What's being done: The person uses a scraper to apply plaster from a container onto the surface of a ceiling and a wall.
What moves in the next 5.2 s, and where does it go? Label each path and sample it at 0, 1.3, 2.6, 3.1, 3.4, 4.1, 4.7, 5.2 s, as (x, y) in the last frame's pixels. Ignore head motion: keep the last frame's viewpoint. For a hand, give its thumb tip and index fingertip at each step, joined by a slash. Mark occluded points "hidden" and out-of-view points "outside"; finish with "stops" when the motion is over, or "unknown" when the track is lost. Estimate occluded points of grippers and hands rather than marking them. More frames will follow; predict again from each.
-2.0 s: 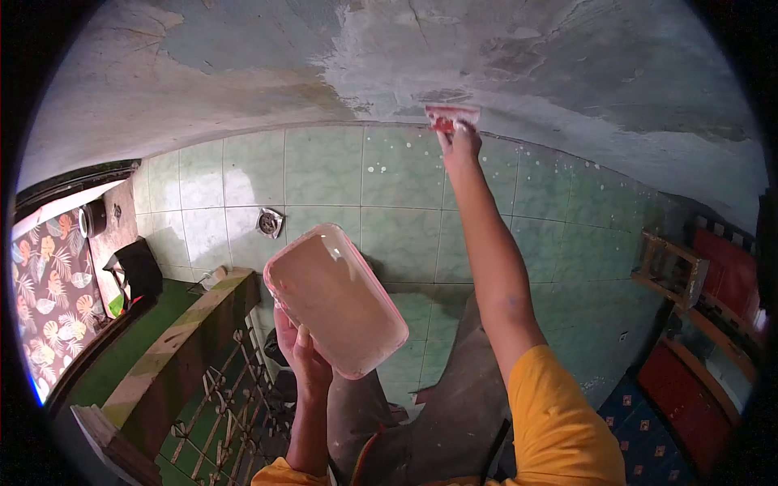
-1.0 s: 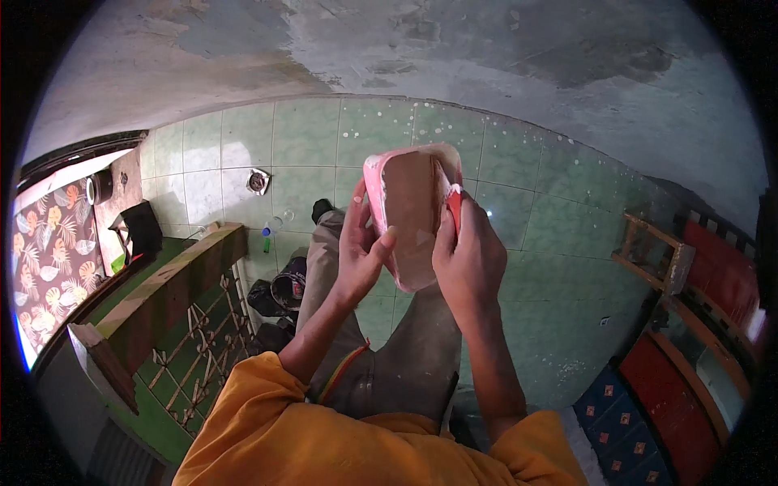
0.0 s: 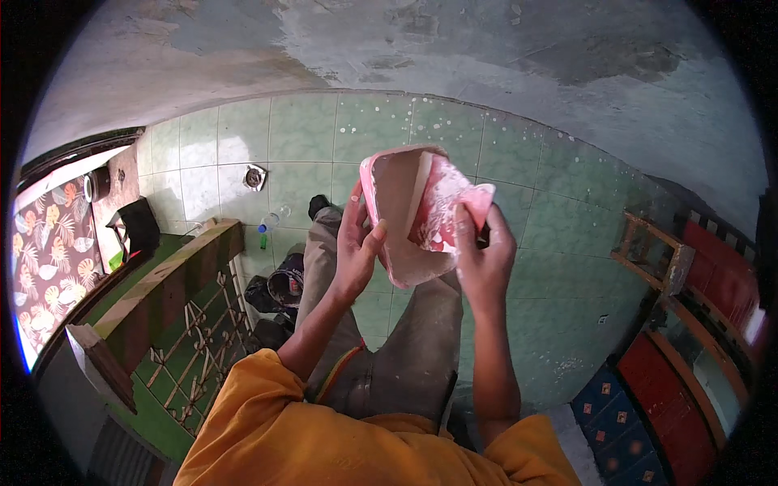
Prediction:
pink plastic plaster container: (410, 214) (279, 209) (262, 225) (257, 230) (259, 229) (251, 230) (250, 221) (244, 224)
red plaster scraper: (447, 207) (414, 89) (417, 84) (397, 70) (414, 83) (398, 57) (397, 89) (418, 85)
left hand: (386, 221)/(362, 175) (245, 215)/(258, 205) (226, 235)/(238, 224) (219, 240)/(232, 227) (218, 241)/(233, 228) (216, 241)/(226, 228) (214, 232)/(226, 219) (210, 238)/(218, 226)
right hand: (461, 209)/(463, 207) (415, 87)/(419, 86) (414, 87)/(418, 83) (398, 66)/(400, 63) (415, 87)/(419, 83) (400, 64)/(406, 56) (397, 87)/(402, 86) (419, 91)/(421, 86)

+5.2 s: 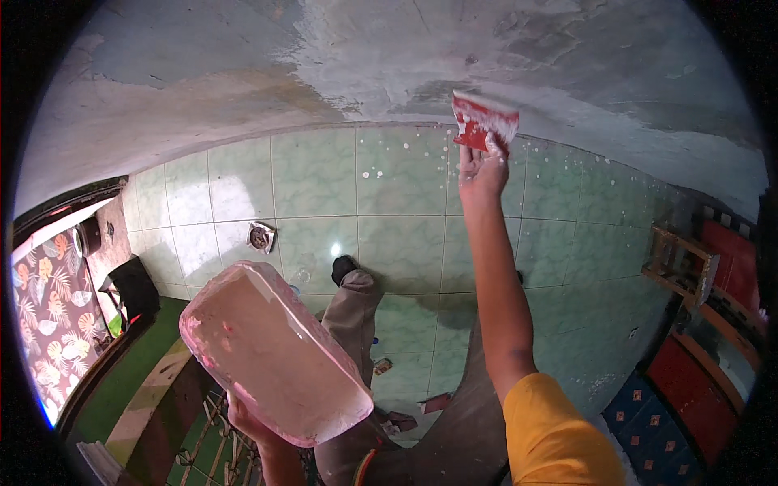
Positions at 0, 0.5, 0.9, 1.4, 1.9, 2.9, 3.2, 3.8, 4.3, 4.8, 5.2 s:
pink plastic plaster container: (276, 354) (296, 356) (309, 362) (308, 369) (313, 372) (296, 383) (310, 375) (320, 359) (289, 387) (287, 362) (289, 381)
red plaster scraper: (484, 122) (488, 96) (479, 132) (532, 99) (493, 102) (535, 98) (485, 137) (471, 121) (520, 117) (456, 119) (518, 86)
left hand: (232, 382)/(238, 359) (245, 386)/(258, 360) (262, 394)/(268, 371) (252, 400)/(269, 370) (253, 404)/(271, 372) (236, 420)/(252, 386) (260, 410)/(269, 382) (287, 383)/(276, 371) (247, 408)/(243, 393) (242, 390)/(244, 368) (236, 410)/(246, 384)
right hand: (488, 131)/(485, 122) (499, 93)/(496, 91) (479, 133)/(481, 130) (542, 113)/(537, 101) (495, 99)/(492, 95) (542, 117)/(533, 99) (486, 136)/(483, 135) (471, 122)/(471, 118) (529, 130)/(524, 119) (456, 118)/(459, 114) (531, 101)/(521, 89)

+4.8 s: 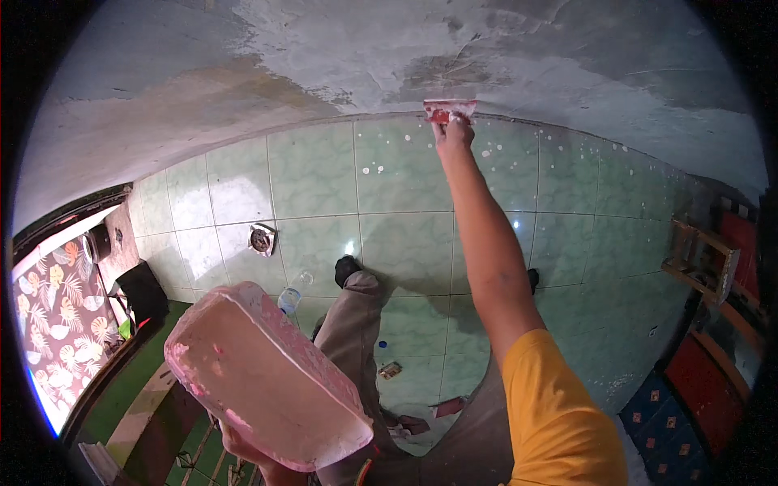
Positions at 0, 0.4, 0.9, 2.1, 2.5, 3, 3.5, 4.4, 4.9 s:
pink plastic plaster container: (267, 377) (263, 400) (271, 398) (521, 483) hidden hidden hidden hidden hidden
red plaster scraper: (450, 111) (505, 58) (442, 137) (599, 434) hidden hidden hidden hidden hidden
left hand: (220, 405)/(224, 382) (210, 426)/(221, 401) (226, 424)/(230, 401) outside/(428, 431) unknown
right hand: (449, 110)/(453, 105) (521, 72)/(510, 62) (442, 136)/(443, 133) (638, 419)/(617, 399) unknown

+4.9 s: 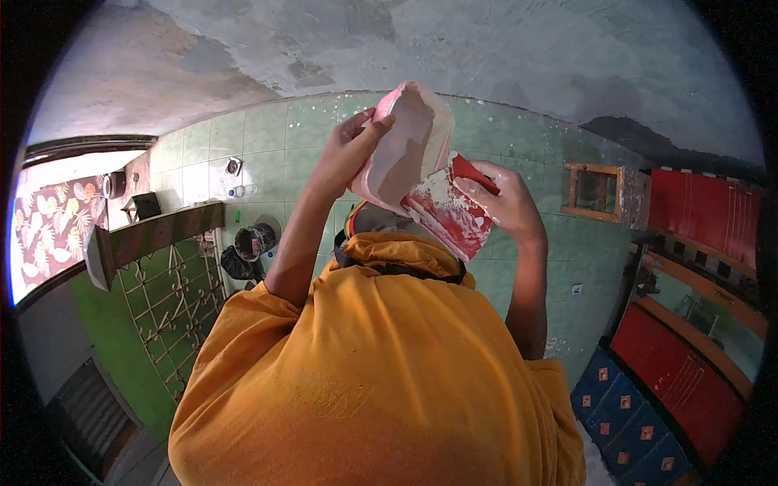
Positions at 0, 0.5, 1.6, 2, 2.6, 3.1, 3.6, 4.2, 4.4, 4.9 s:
pink plastic plaster container: (405, 148) (407, 125) (362, 54) (324, 44) (294, 54) (284, 59) (288, 57) (332, 53) (350, 61) (375, 82)
red plaster scraper: (452, 207) (459, 172) hidden outside outside outside outside (430, 29) (412, 32) (410, 72)
left hand: (391, 116)/(385, 112) (375, 102)/(386, 99) (309, 51)/(339, 45) (276, 46)/(300, 37) (251, 53)/(275, 45) (245, 59)/(268, 53) (246, 58)/(268, 50) (288, 46)/(296, 36) (308, 57)/(307, 40) (348, 86)/(329, 65)
right hand: (458, 179)/(459, 167) (480, 148)/(469, 147) unknown

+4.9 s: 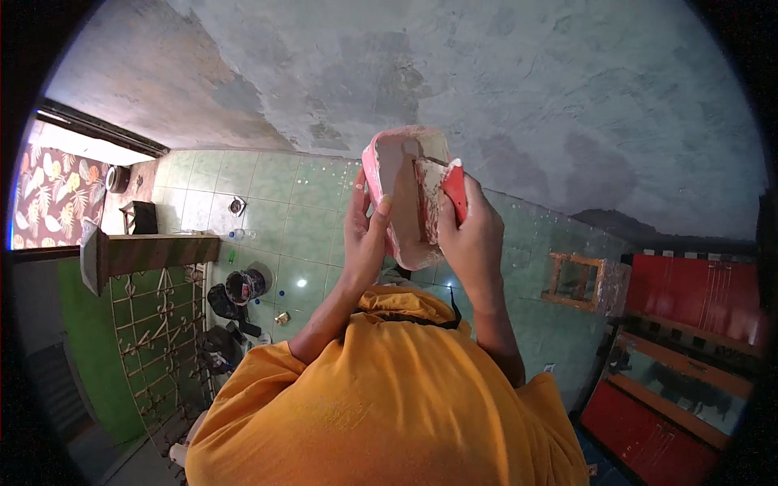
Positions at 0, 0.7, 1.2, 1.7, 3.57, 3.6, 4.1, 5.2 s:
pink plastic plaster container: (407, 194) (415, 210) (420, 210) (389, 184) (330, 159) (331, 160) (319, 169) (334, 159)
red plaster scraper: (440, 194) (490, 195) (483, 187) (487, 146) outside outside outside hidden
left hand: (385, 196)/(368, 164) (375, 205)/(375, 176) (379, 202)/(381, 170) (341, 174)/(351, 150) (287, 155)/(303, 141) (288, 155)/(304, 140) (276, 168)/(290, 154) (293, 154)/(306, 140)
right hand: (446, 194)/(458, 170) (513, 196)/(509, 190) (503, 189)/(501, 186) (508, 153)/(506, 146) outside outside outside unknown

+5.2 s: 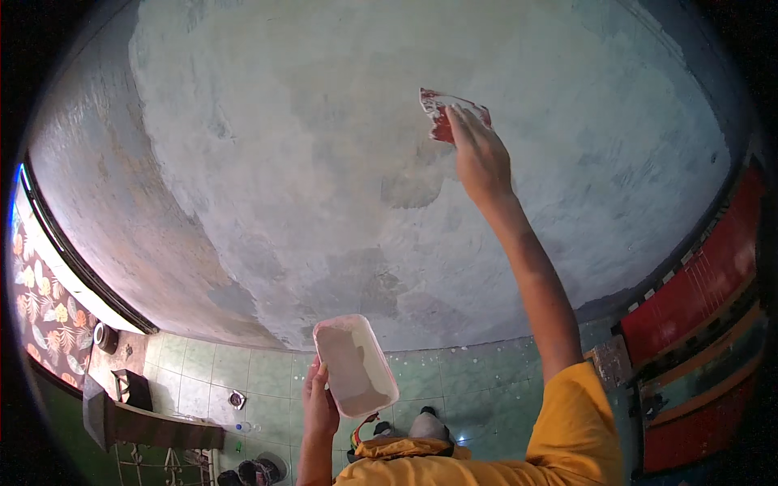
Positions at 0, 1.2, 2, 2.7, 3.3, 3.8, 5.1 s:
pink plastic plaster container: (355, 366) (363, 360) (359, 358) (372, 349) (386, 358) (418, 355) (386, 348)
red plaster scraper: (451, 114) (457, 120) (424, 208) (392, 338) (437, 336) (502, 186) (463, 67)
left hand: (322, 366)/(326, 352) (330, 360)/(332, 344) (325, 358)/(326, 341) (358, 358)/(337, 335) (356, 362)/(350, 343) (389, 362)/(378, 341) (356, 350)/(351, 331)
right hand: (461, 136)/(452, 107) (466, 139)/(454, 114) (443, 229)/(433, 211) (395, 346)/(400, 333) (450, 327)/(445, 324) (522, 184)/(518, 176) (490, 84)/(480, 63)

